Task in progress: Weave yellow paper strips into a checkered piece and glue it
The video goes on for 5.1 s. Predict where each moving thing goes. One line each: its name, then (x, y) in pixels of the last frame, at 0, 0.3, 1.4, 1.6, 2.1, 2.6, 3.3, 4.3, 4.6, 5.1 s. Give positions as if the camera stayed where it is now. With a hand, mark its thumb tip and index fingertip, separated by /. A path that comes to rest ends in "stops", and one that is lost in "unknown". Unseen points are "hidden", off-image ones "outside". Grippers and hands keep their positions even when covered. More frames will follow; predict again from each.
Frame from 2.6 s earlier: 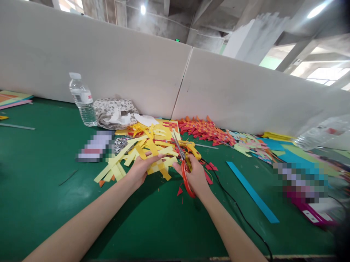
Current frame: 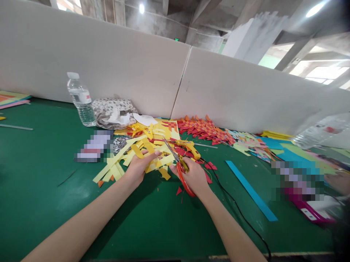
scissors with red and yellow handles: (179, 161) (180, 160) (179, 161) (179, 161) (179, 161) (178, 161) (178, 161) (188, 157) (193, 155) (195, 154)
left hand: (162, 152)/(159, 151) (161, 152)/(158, 151) (161, 152)/(159, 151) (161, 152)/(159, 151) (161, 152)/(159, 151) (160, 151)/(159, 151) (161, 152)/(159, 151) (164, 156)/(158, 155) (155, 150)/(156, 151) (153, 148)/(152, 148)
right hand: (173, 166)/(182, 170) (175, 164)/(183, 170) (174, 167)/(180, 166) (174, 166)/(180, 167) (174, 166)/(180, 167) (174, 166)/(180, 166) (173, 166)/(182, 169) (174, 164)/(182, 162) (179, 161)/(185, 160) (182, 158)/(188, 159)

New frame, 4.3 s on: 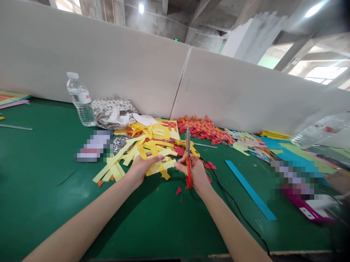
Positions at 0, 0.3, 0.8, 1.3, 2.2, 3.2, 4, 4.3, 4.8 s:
scissors with red and yellow handles: (188, 156) (192, 154) (195, 154) (185, 160) (174, 164) stops
yellow checkered woven paper piece: (158, 160) (159, 159) (160, 155) (163, 157) (165, 164) (165, 167) stops
left hand: (164, 156)/(158, 154) (155, 150)/(156, 150) (153, 147)/(151, 147) (157, 150)/(153, 150) (161, 153)/(161, 154) (165, 156)/(163, 157) (163, 153)/(161, 155) stops
right hand: (173, 164)/(182, 161) (178, 161)/(185, 160) (182, 157)/(188, 159) (175, 164)/(186, 165) (168, 170)/(176, 169) (169, 168)/(178, 172) (169, 170)/(176, 168) (168, 170)/(178, 171) (169, 170)/(180, 173)

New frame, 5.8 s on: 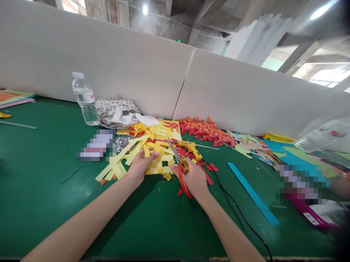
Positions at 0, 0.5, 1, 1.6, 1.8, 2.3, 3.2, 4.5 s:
scissors with red and yellow handles: (180, 162) (176, 165) (175, 166) (175, 166) (175, 166) (177, 164) (175, 166) (190, 159)
left hand: (161, 153)/(154, 149) (162, 152)/(157, 153) (165, 154)/(160, 155) (164, 152)/(160, 154) (166, 155)/(162, 156) (167, 157)/(163, 157) (165, 153)/(161, 154) (166, 159)/(167, 157)
right hand: (174, 166)/(182, 169) (171, 170)/(180, 171) (170, 171)/(179, 172) (170, 170)/(180, 174) (170, 170)/(180, 173) (172, 168)/(182, 173) (170, 171)/(179, 172) (179, 161)/(181, 167)

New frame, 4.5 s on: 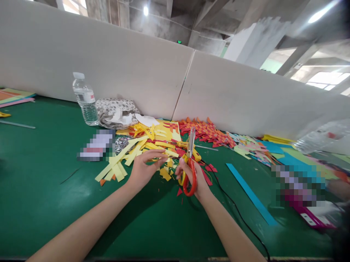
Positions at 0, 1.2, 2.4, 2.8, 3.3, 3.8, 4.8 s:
scissors with red and yellow handles: (189, 159) (195, 157) (194, 159) (187, 163) (175, 165) (178, 164) (175, 166)
yellow checkered woven paper piece: (160, 157) (165, 160) (170, 176) (168, 162) (166, 161) (167, 161) (167, 164)
left hand: (165, 160)/(166, 157) (167, 161)/(163, 154) (167, 163)/(166, 163) (163, 155)/(158, 153) (162, 151)/(157, 153) (166, 159)/(160, 154) (164, 155)/(159, 155)
right hand: (178, 161)/(180, 168) (177, 163)/(186, 163) (177, 166)/(186, 164) (177, 166)/(186, 165) (170, 169)/(179, 167) (172, 167)/(180, 165) (170, 171)/(178, 168)

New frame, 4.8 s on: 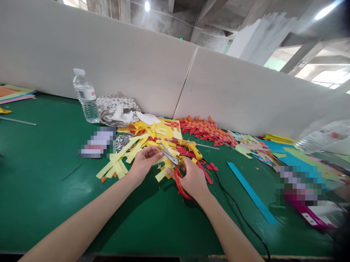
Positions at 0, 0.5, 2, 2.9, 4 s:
scissors with red and yellow handles: (177, 164) (177, 164) (177, 165) (178, 164) (192, 157)
right hand: (171, 169)/(179, 166) (170, 170)/(180, 168) (170, 171)/(180, 168) (171, 171)/(182, 171) (178, 162)/(186, 162)

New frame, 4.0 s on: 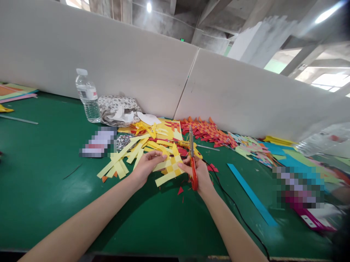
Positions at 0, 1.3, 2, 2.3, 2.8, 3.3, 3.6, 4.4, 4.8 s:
scissors with red and yellow handles: (192, 158) (176, 165) (179, 163) (177, 164) (178, 164) (191, 158) (192, 158) (180, 163) (182, 162)
yellow checkered woven paper piece: (173, 164) (167, 165) (169, 163) (167, 164) (168, 165) (174, 165) (173, 164) (166, 161) (166, 160)
left hand: (168, 155)/(164, 156) (166, 155)/(163, 155) (164, 153)/(162, 154) (165, 153)/(162, 154) (167, 157)/(164, 157) (166, 155)/(163, 155) (169, 159)/(164, 155) (166, 152)/(158, 151) (166, 154)/(158, 156)
right hand: (178, 163)/(186, 163) (171, 172)/(181, 172) (172, 169)/(183, 171) (173, 171)/(180, 168) (172, 171)/(181, 170) (177, 163)/(186, 165) (176, 166)/(185, 163) (175, 169)/(183, 162) (176, 168)/(183, 162)

